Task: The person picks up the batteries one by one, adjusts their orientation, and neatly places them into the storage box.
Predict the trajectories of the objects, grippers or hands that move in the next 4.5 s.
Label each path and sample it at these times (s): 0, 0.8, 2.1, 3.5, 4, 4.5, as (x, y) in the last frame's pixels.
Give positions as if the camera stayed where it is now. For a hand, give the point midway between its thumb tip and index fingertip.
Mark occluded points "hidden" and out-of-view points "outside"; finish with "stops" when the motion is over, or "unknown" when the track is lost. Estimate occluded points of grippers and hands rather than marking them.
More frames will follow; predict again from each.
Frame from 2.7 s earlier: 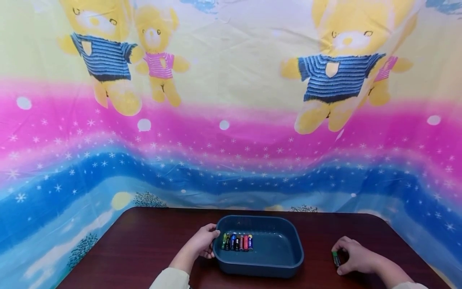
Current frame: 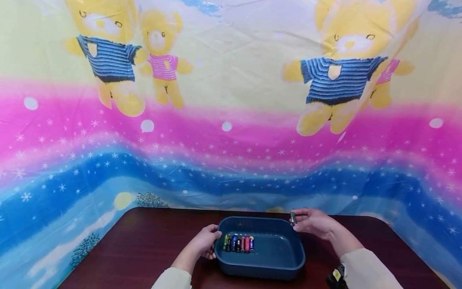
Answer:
green and black battery: (293, 219) (275, 214) (262, 223) (259, 241) (258, 242) hidden
right hand: (296, 220) (279, 215) (265, 225) (262, 240) (260, 239) unknown

